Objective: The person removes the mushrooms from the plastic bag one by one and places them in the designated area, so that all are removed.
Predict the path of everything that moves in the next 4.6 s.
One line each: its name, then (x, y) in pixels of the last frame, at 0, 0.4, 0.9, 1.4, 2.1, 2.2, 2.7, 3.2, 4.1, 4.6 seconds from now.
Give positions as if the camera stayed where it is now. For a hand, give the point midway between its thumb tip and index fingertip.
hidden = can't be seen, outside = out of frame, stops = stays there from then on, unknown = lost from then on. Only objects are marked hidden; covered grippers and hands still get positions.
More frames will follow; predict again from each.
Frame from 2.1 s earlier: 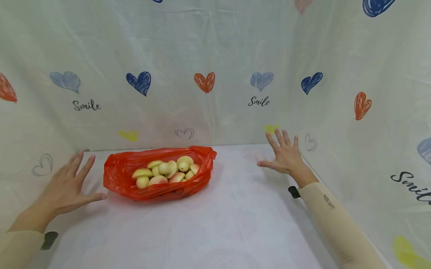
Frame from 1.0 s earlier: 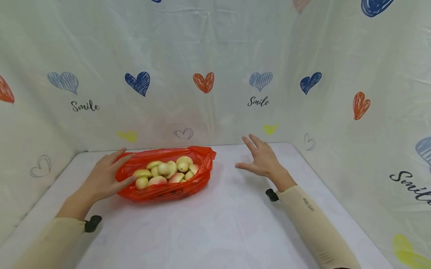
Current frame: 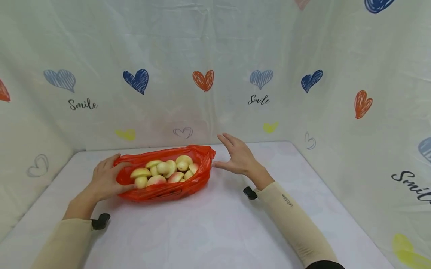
right hand: (212, 150) (195, 150) (181, 157) (188, 165) (190, 169) (189, 170) (187, 172) (189, 171) (181, 175) (181, 179)

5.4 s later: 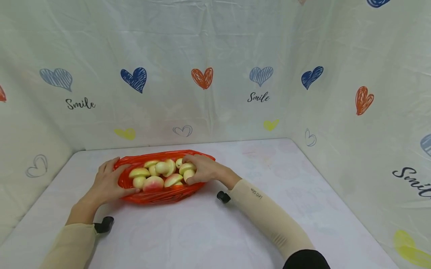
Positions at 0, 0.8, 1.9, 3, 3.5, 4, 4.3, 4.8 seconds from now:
pale yellow mushroom with pink-tipped cap: (188, 171) (200, 154) (226, 147) (226, 155) stops
right hand: (182, 174) (195, 155) (222, 148) (222, 157) stops

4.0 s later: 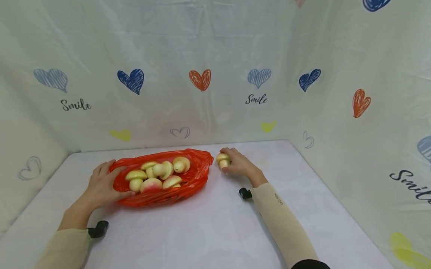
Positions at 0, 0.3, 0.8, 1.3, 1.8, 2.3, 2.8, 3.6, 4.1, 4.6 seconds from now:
right hand: (219, 161) (219, 161) (219, 159) (219, 156) (215, 150) (206, 153) (198, 160) (173, 171) (167, 179) (164, 181)

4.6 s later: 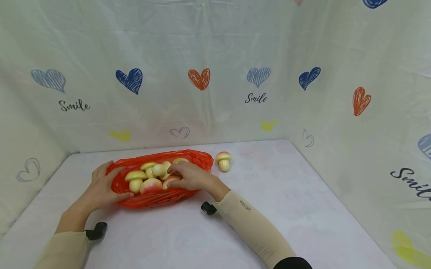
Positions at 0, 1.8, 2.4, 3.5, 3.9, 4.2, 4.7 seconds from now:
pale yellow mushroom with broad pink cap: (171, 182) (171, 177) (173, 170) (193, 160) (205, 157) (212, 156) (225, 151)
right hand: (164, 182) (162, 176) (165, 167) (187, 155) (200, 153) (208, 151) (221, 147)

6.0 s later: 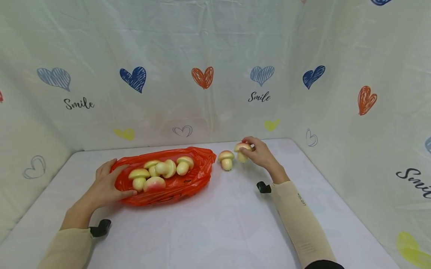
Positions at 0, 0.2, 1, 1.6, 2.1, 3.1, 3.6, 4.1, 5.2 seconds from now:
right hand: (239, 146) (240, 148) (240, 154) (239, 156) (239, 155) (238, 152) (234, 149) (227, 149) (212, 154)

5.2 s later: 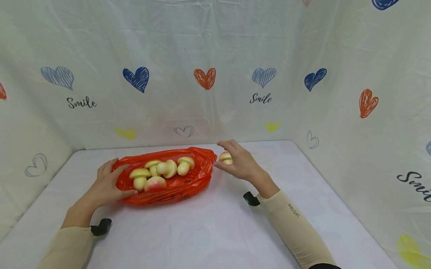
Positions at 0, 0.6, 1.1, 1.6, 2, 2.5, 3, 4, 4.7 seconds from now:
right hand: (213, 155) (200, 166) (188, 165) (179, 163) (178, 164) (177, 166) (176, 165) (174, 170) (176, 170)

